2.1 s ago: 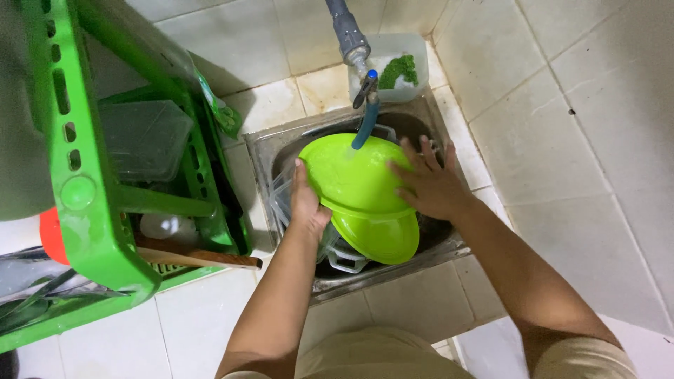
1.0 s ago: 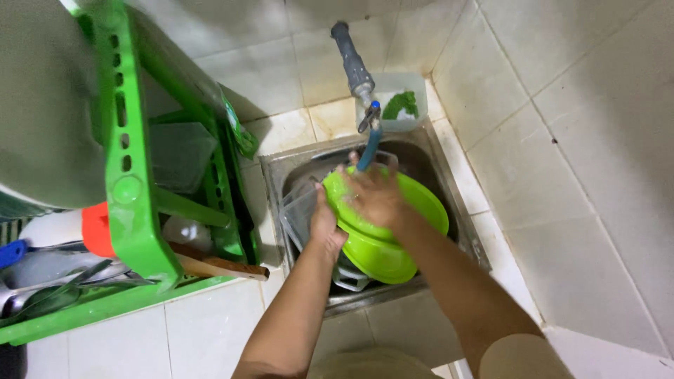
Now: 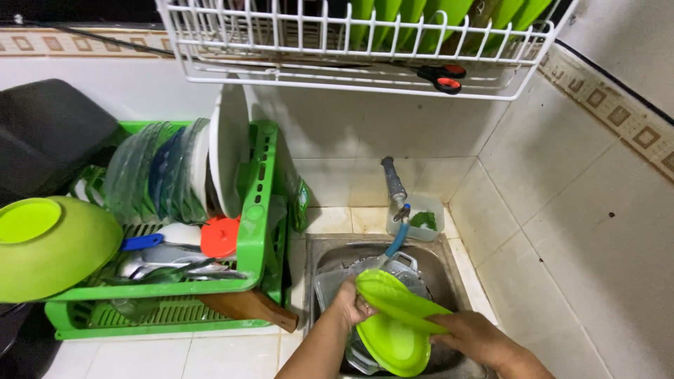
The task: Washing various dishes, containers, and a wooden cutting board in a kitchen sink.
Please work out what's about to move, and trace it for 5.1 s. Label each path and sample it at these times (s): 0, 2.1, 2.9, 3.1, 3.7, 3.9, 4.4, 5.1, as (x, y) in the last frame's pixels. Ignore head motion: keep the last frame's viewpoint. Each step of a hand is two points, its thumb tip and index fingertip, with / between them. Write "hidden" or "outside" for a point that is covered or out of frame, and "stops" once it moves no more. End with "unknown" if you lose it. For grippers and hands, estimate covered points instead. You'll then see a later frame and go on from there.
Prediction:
lime green oval plate: (394, 339) (391, 310) (396, 285) (399, 284) (389, 261) (387, 260) (390, 263) (406, 265)
left hand: (356, 273)/(378, 278) (363, 309)/(359, 308) (362, 271)/(350, 269) (356, 248)/(359, 253) (343, 248)/(357, 250) (345, 249)/(356, 250) (349, 253)/(360, 251) (355, 255)/(368, 260)
right hand: (432, 343)/(422, 318) (368, 164)/(371, 146) (419, 282)/(424, 273) (421, 273)/(418, 262) (368, 259)/(371, 236) (380, 252)/(395, 235) (372, 248)/(386, 235) (443, 243)/(446, 241)

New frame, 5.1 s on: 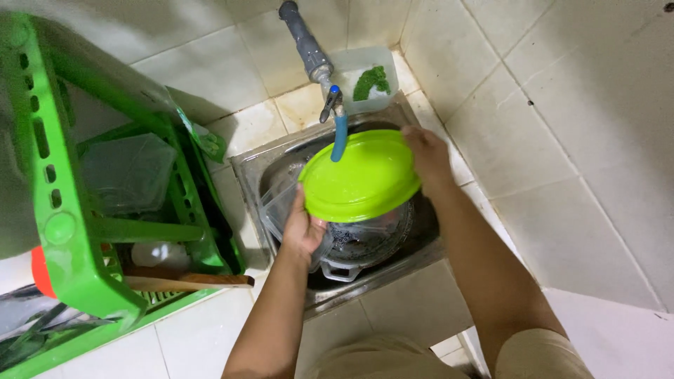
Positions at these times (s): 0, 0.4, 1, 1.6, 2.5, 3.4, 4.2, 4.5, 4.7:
lime green oval plate: (360, 176) (401, 160) (375, 184) (344, 179) (340, 183) (362, 185) (376, 182) (344, 180) (336, 178)
left hand: (296, 184)/(316, 180) (330, 157)/(359, 163) (331, 185)/(340, 181) (280, 176)/(300, 170) (270, 179)/(299, 177) (287, 172)/(318, 173) (319, 182)/(338, 185) (288, 186)/(308, 183) (280, 191)/(298, 183)
right hand: (399, 134)/(404, 126) (451, 131)/(447, 137) (412, 189)/(415, 162) (328, 225)/(310, 201) (343, 231)/(324, 216) (378, 226)/(345, 210) (406, 141)/(411, 134) (308, 187)/(310, 156) (296, 204)/(288, 172)

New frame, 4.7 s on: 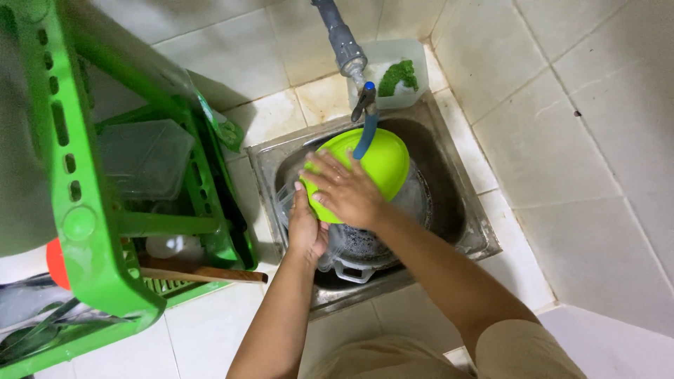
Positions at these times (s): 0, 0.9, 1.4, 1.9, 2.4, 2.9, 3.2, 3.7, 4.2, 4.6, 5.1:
lime green oval plate: (356, 175) (367, 184) (401, 186) (401, 172) hidden hidden hidden hidden hidden hidden hidden
clear plastic container: hidden hidden hidden (367, 183) (367, 183) (367, 183) (367, 183) (367, 183) (366, 175) (365, 178) (324, 156)
left hand: (297, 186)/(315, 179) (298, 191)/(325, 189) (337, 192)/(349, 190) (334, 179)/(340, 176) (340, 180)/(347, 180) unknown
right hand: (313, 201)/(306, 166) (392, 150)/(404, 133) (414, 175)/(417, 147) (412, 170)/(408, 116) unknown

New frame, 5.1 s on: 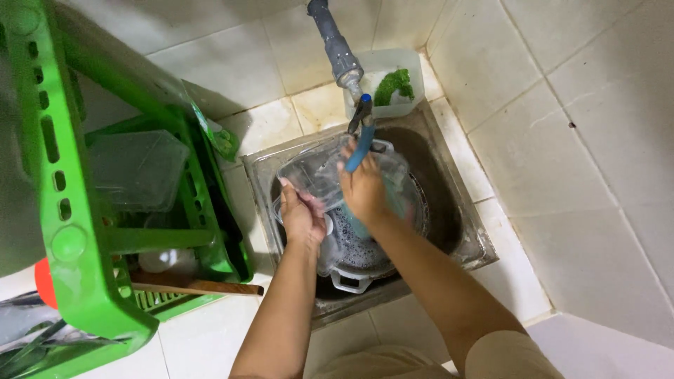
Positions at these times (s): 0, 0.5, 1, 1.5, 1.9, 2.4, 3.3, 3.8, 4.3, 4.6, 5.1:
clear plastic container: (324, 177) (377, 199) (374, 193) (358, 198) (356, 191) (372, 192) (383, 198) (324, 188) (333, 186) (363, 192) (369, 199)
left hand: (282, 180)/(296, 190) (334, 178)/(334, 182) (336, 163)/(343, 175) (328, 186)/(327, 166) (308, 177)/(312, 167) (316, 179)/(333, 175) (342, 177)/(353, 181) (298, 182)/(302, 198) (300, 179)/(318, 188) (318, 179)/(320, 176) (328, 169)/(332, 174)
right hand: (351, 164)/(346, 146) (400, 165)/(401, 157) (391, 219)/(402, 171) (375, 207)/(367, 183) (335, 211)/(320, 195) (339, 190)/(337, 173) (416, 193)/(413, 171) (359, 164)/(358, 158) (364, 158)/(373, 135) (386, 179)/(386, 165) (384, 240)/(392, 218)

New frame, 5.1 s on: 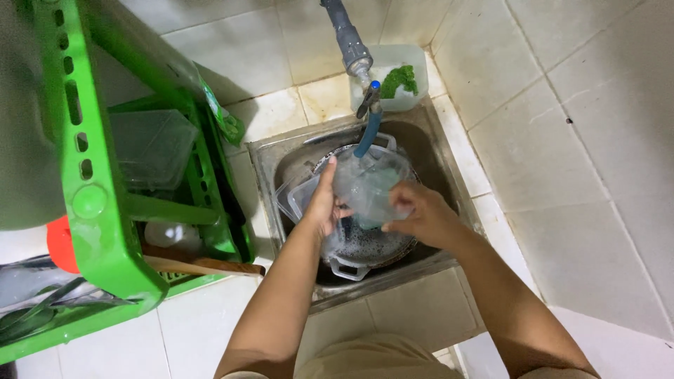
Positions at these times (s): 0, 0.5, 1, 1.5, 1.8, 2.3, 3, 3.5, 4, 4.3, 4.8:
clear plastic container: (371, 189) (352, 182) (361, 186) (365, 211) (367, 212) (466, 214) (339, 222) (169, 142) (156, 142) (146, 136) (146, 136)
clear lid with round white sticker: (302, 200) (302, 200) (302, 200) (302, 200) (302, 200) (302, 200) (302, 200) (302, 200) (302, 200) (314, 217) (320, 194)
left hand: (331, 159)/(334, 166) (330, 182)/(318, 162) (320, 171)/(320, 166) (320, 188)/(325, 197) (314, 203)/(317, 206) (306, 235)/(307, 229) (325, 260)/(305, 251) (321, 257)/(313, 251) (310, 247)/(305, 238) (290, 236)/(292, 229) (281, 193)/(280, 189)
right hand: (385, 229)/(393, 208) (358, 196)/(349, 172) (333, 220)/(330, 186) (379, 246)/(359, 225) (382, 236)/(395, 200) (452, 235)/(540, 152) (343, 225)/(363, 177) (188, 130)/(225, 108) (152, 132)/(165, 104) (290, 184)/(287, 165) (339, 172)/(340, 163)

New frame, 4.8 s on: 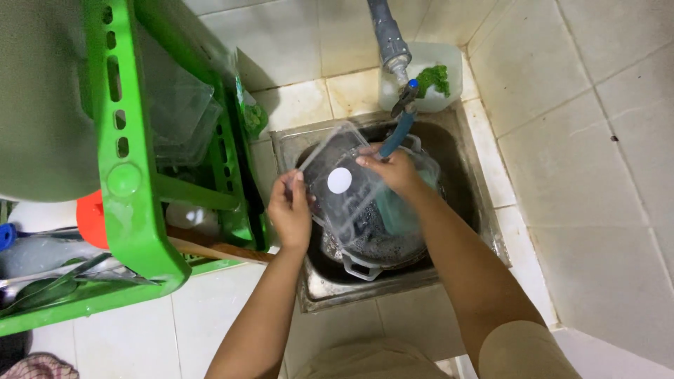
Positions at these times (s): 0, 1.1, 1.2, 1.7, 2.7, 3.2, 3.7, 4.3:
clear lid with round white sticker: (339, 181) (359, 181) (350, 180) (387, 186) (366, 159) (381, 166) (364, 161) (379, 167)
left hand: (302, 176)/(301, 172) (341, 163)/(313, 147) (329, 162)/(313, 157) (353, 158)/(340, 157) (342, 167)/(350, 153) (334, 160)/(367, 159) (314, 160)/(339, 147) (319, 160)/(358, 146)
right hand: (360, 160)/(361, 152) (372, 167)/(398, 143) (350, 176)/(357, 148) (413, 163)/(414, 143) (379, 168)/(384, 136) (352, 180)/(345, 149) (367, 206)/(352, 183) (347, 177)/(349, 146)

